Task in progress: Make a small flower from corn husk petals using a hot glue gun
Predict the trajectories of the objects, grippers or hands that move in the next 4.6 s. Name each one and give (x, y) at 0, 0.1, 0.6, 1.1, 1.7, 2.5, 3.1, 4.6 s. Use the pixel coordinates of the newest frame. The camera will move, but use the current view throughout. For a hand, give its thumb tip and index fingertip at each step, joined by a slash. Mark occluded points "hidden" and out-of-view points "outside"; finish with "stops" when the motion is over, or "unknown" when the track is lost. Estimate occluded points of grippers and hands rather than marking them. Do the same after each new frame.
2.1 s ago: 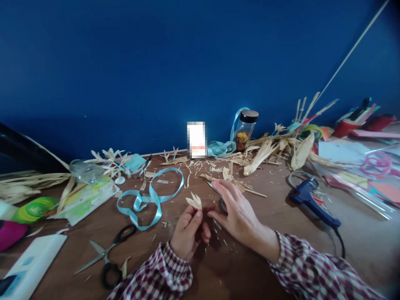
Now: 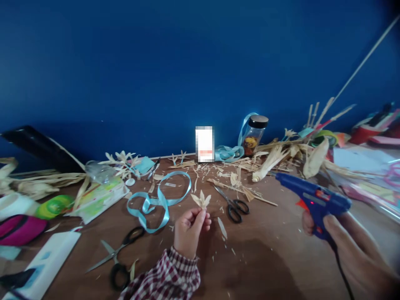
blue hot glue gun: (299, 206) (289, 206) (209, 223) (210, 219) (216, 217) (221, 216) (222, 218) (214, 218)

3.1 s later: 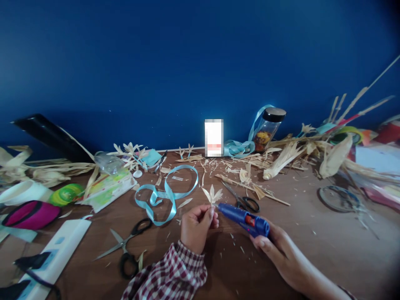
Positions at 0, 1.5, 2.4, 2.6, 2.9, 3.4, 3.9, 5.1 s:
blue hot glue gun: (247, 220) (250, 217) (249, 209) (242, 210) stops
right hand: (256, 237)/(249, 232) (255, 236)/(244, 221) (255, 226)/(243, 225) (253, 228)/(242, 226) (251, 225)/(240, 225) (248, 227)/(243, 231) (247, 226)/(247, 234) (249, 225)/(249, 235)

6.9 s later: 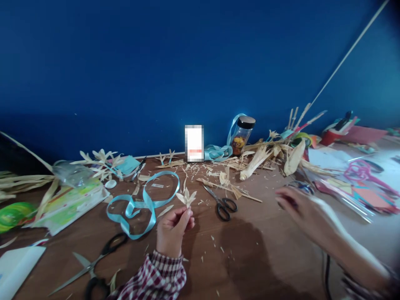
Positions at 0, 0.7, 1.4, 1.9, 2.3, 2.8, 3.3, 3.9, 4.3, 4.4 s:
small corn husk flower: (187, 198) (122, 183) (129, 184) (160, 188) (180, 197) (186, 201) (189, 202) stops
single corn husk petal: (166, 211) (166, 211) (168, 213) (203, 192) (196, 201) (192, 201) (196, 197) (196, 198) hidden hidden
left hand: (192, 210)/(189, 209) (136, 194)/(131, 192) (140, 194)/(136, 193) (167, 199)/(165, 198) (186, 207)/(183, 208) (194, 212)/(192, 213) (196, 214)/(193, 214) (197, 216)/(193, 217) (194, 214)/(193, 216) (194, 214)/(194, 216)

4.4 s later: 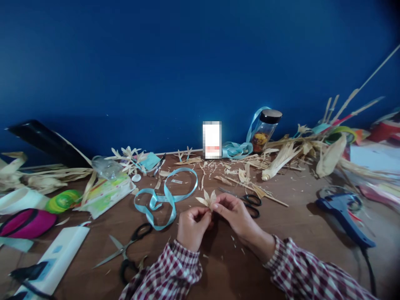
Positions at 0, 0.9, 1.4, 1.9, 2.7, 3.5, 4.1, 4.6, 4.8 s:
left hand: (214, 212)/(213, 214) (214, 212)/(214, 215) (215, 213)/(215, 214) (215, 212)/(215, 215) (212, 212)/(216, 217) (215, 216)/(211, 208) (206, 207)/(205, 207) stops
right hand: (213, 205)/(216, 206) (211, 205)/(214, 206) (211, 206)/(214, 206) (211, 206)/(215, 204) (210, 210)/(214, 212) (216, 199)/(218, 205) (210, 209)/(208, 214) (212, 206)/(212, 212) (213, 205)/(212, 211)

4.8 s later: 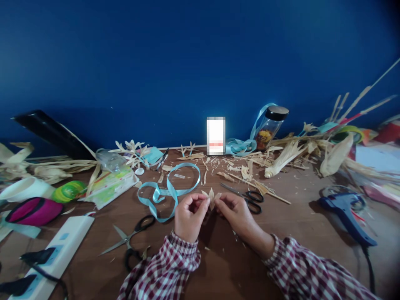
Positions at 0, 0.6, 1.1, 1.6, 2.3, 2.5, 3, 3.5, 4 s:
left hand: (209, 200)/(207, 200) (215, 202)/(212, 207) (216, 203)/(215, 205) (217, 205)/(217, 204) (217, 204)/(216, 205) (215, 204)/(214, 204) (213, 204)/(215, 207) (212, 207)/(214, 208) (216, 205)/(216, 208)

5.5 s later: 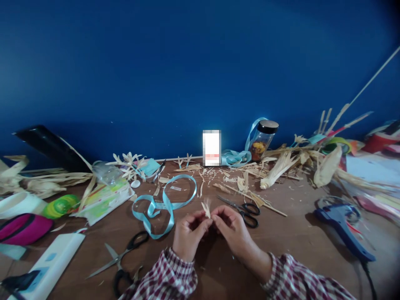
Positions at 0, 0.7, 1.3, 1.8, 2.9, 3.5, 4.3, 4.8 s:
small corn husk flower: (207, 209) (205, 214) (206, 215) (205, 215) (212, 217) (213, 218) (209, 215) (201, 212)
left hand: (211, 220)/(209, 217) (211, 221)/(211, 232) (212, 221)/(212, 229) (212, 221)/(212, 225) (212, 224)/(213, 229) (211, 225)/(213, 230) (209, 222)/(209, 229) (206, 219)/(205, 225)
right hand: (212, 215)/(212, 219) (212, 216)/(214, 216) (212, 216)/(214, 216) (213, 217)/(212, 215) (216, 220)/(216, 224) (217, 218)/(218, 223) (222, 214)/(224, 222) (210, 224)/(207, 225)

